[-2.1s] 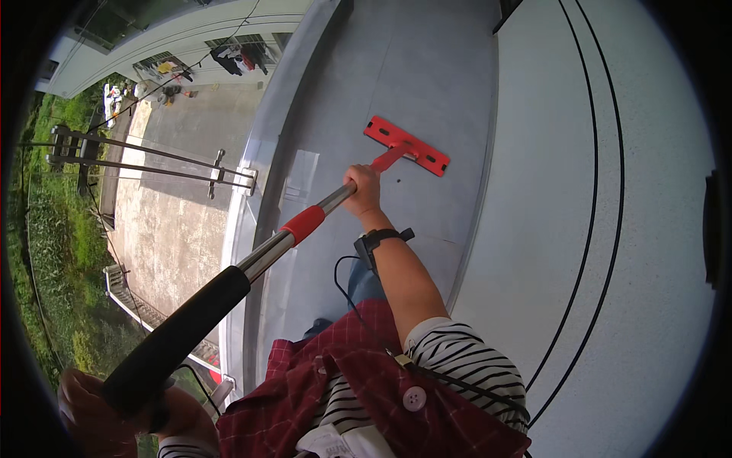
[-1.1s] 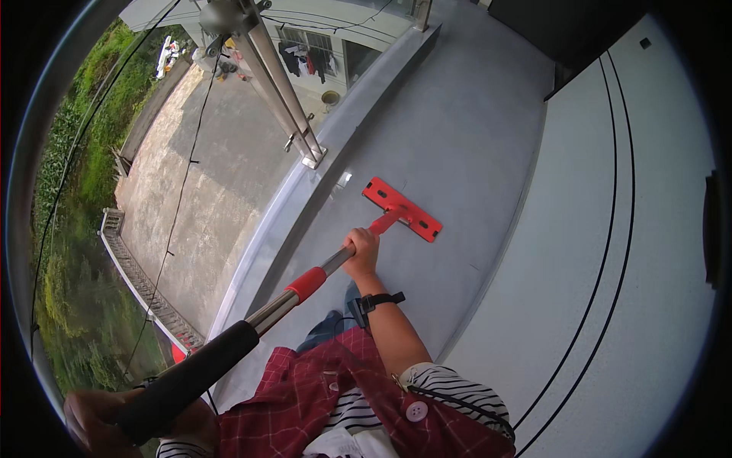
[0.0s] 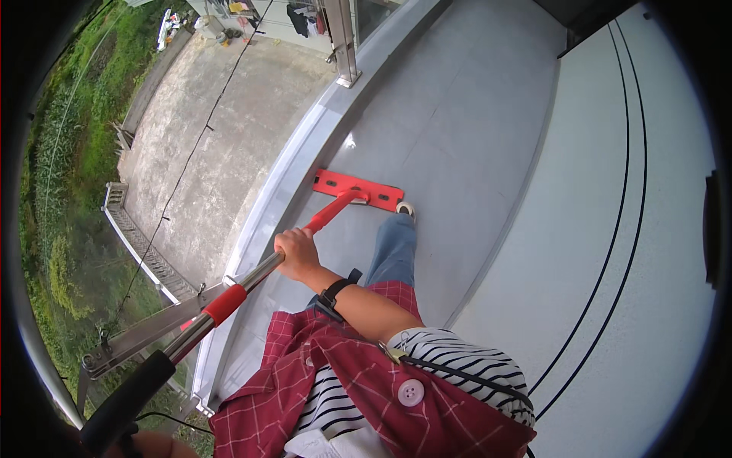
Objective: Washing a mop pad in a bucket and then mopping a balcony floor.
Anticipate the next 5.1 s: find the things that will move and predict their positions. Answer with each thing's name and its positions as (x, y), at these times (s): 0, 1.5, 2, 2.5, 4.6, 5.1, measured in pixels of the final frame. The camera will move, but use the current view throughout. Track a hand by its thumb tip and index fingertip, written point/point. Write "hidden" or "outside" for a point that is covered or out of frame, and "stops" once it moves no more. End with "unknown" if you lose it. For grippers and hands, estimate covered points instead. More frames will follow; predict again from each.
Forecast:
red flat mop with metal pole: (225, 303) (351, 285) (223, 354) (329, 255) (300, 391) (206, 398)
left hand: (92, 430)/(99, 437) outside unknown
right hand: (279, 249)/(282, 251) (367, 227)/(368, 230) (278, 335)/(280, 335) (384, 228)/(386, 229) (333, 312)/(332, 316) (243, 389)/(242, 392)

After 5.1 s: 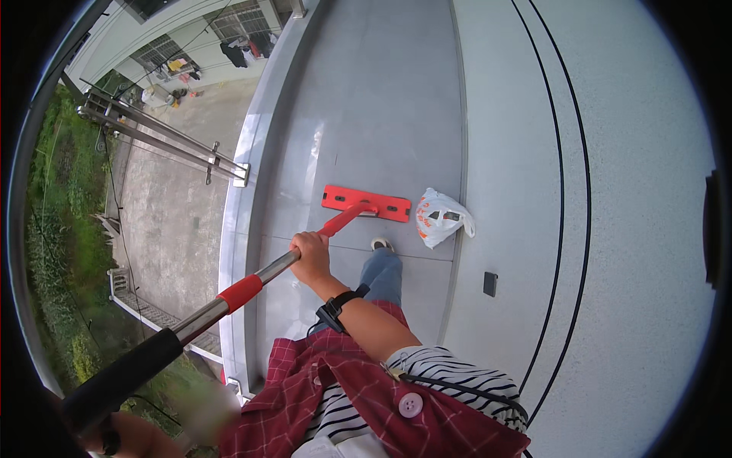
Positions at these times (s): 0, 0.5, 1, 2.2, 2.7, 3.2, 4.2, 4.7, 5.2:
red flat mop with metal pole: (240, 293) (269, 315) (349, 105) (261, 454) (261, 411) (250, 375) outside outside outside
right hand: (295, 249)/(295, 250) (311, 263)/(312, 265) (368, 110)/(370, 111) (274, 410)/(272, 410) (289, 330)/(292, 331) (280, 293)/(280, 294) (292, 440)/(293, 442) (313, 451)/(313, 452) (311, 453)/(311, 453)

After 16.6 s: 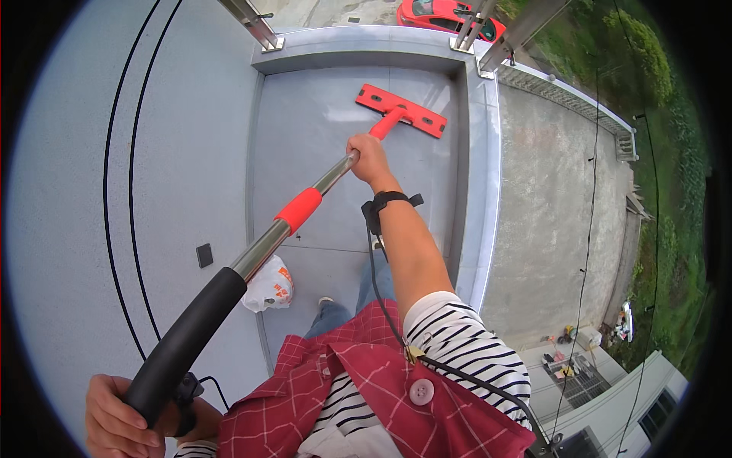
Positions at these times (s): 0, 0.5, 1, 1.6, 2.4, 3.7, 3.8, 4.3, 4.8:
red flat mop with metal pole: (299, 210) (229, 310) (182, 393) (246, 269) (221, 320) (239, 344) (254, 309) (222, 359) (222, 404)
right hand: (352, 151)/(353, 152) (289, 258)/(287, 263) (237, 308)/(236, 310) (331, 189)/(330, 192) (267, 231)/(265, 233) (301, 254)/(299, 256) (332, 223)/(330, 226) (291, 283)/(289, 284) (260, 336)/(257, 338)

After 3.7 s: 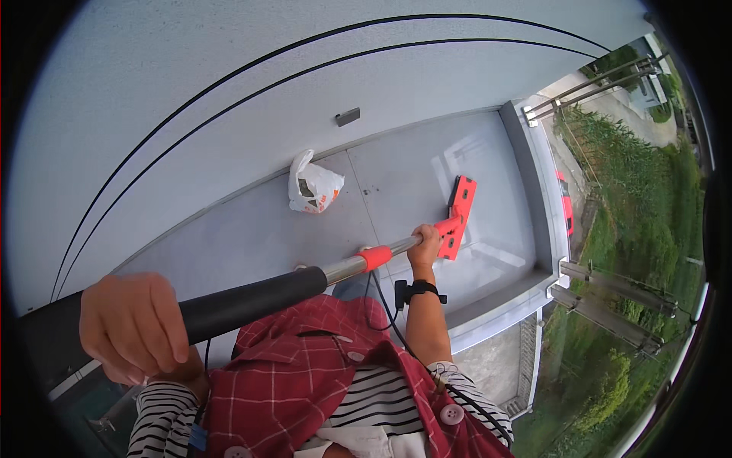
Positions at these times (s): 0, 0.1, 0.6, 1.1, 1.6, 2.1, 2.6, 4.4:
red flat mop with metal pole: (375, 256) (422, 258) (322, 233) (216, 239) (277, 233) (237, 281) (229, 309) hidden
left hand: (135, 389)/(130, 378) (239, 336)/(217, 326) (42, 244)/(42, 236) unknown
right hand: (411, 235)/(411, 236) (444, 250)/(442, 250) (376, 234)/(377, 235) (297, 222)/(295, 221) (356, 206)/(355, 206) (318, 234)/(315, 232) (309, 254)/(306, 253) (320, 198)/(329, 198)

